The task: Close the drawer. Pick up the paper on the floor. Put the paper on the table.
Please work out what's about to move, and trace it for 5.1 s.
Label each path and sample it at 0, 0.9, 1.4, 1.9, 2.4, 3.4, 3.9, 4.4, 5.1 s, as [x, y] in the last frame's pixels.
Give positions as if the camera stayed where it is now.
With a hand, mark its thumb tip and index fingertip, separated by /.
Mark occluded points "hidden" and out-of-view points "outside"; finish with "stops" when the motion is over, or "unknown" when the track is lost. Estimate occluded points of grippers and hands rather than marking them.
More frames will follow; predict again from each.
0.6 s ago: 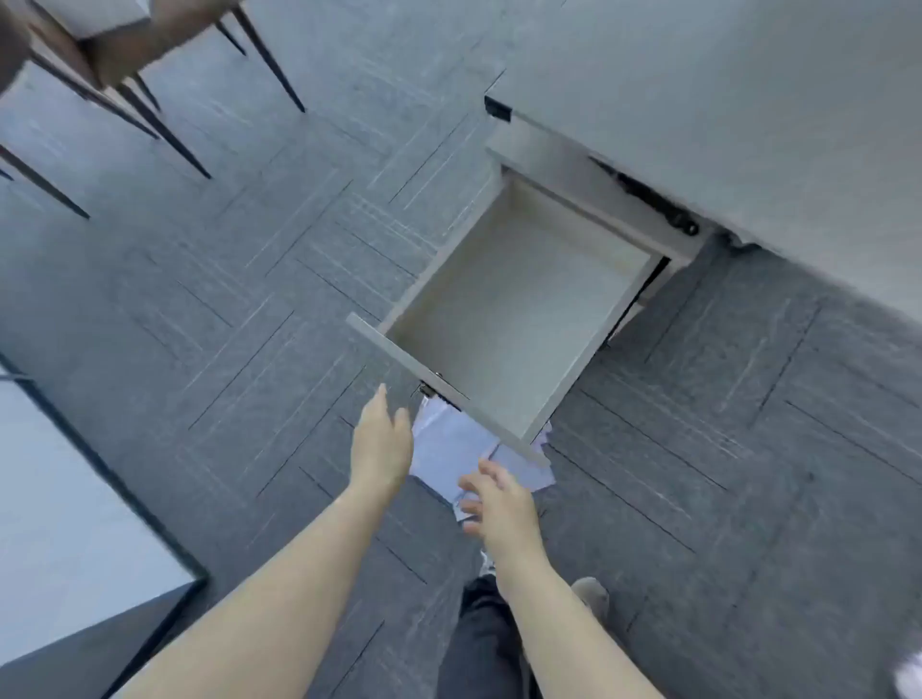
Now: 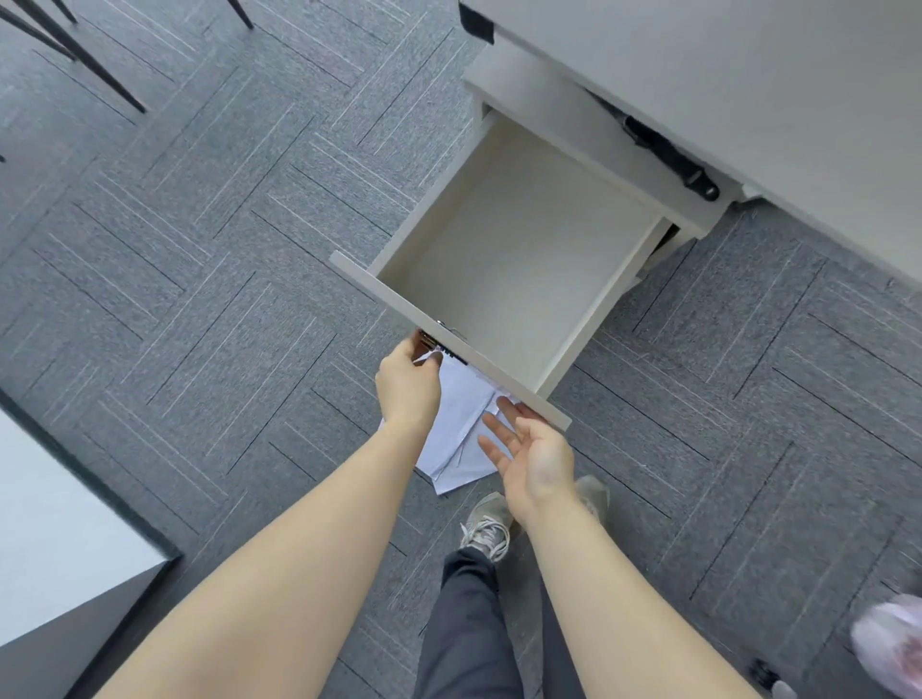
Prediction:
light grey cabinet drawer: [497, 274] [576, 185] [571, 189] [574, 201] stops
stack of white paper sheets: [458, 425] [458, 425] [458, 425] [458, 425] [458, 425] [470, 408] [469, 409] [463, 382] outside
left hand: [434, 355]/[436, 334] [555, 178]/[545, 173] [545, 180]/[536, 195] [470, 297]/[469, 294] [404, 402]/[384, 394] [438, 373]/[431, 365] [463, 389]/[447, 372] [442, 392]/[440, 382] outside
right hand: [518, 426]/[509, 402] [639, 258]/[638, 230] [638, 263]/[632, 232] [569, 312]/[563, 303] [502, 419]/[508, 414] [494, 447]/[496, 453] [483, 424]/[486, 433] [472, 405]/[475, 410] outside

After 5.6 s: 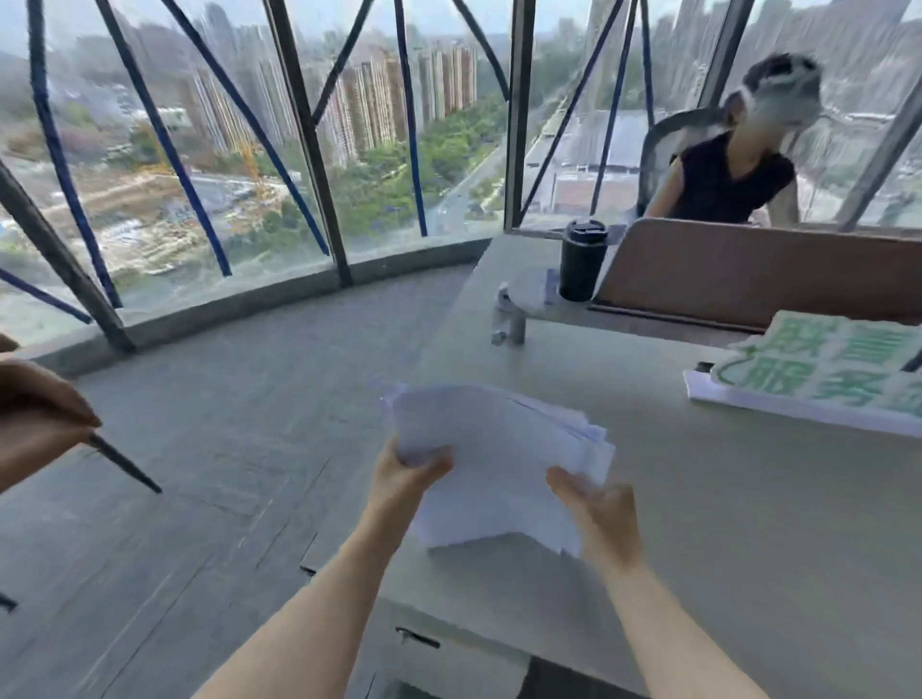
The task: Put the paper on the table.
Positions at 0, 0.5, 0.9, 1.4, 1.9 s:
stack of white paper sheets: [497, 464] [516, 440] [482, 408] [457, 421] [458, 412]
left hand: [457, 460]/[444, 437] [483, 453]/[476, 450] [439, 392]/[438, 381] [416, 404]/[415, 400] [409, 425]/[414, 416]
right hand: [546, 469]/[551, 480] [554, 458]/[556, 473] [523, 397]/[513, 399] [498, 420]/[497, 424] [542, 459]/[543, 469]

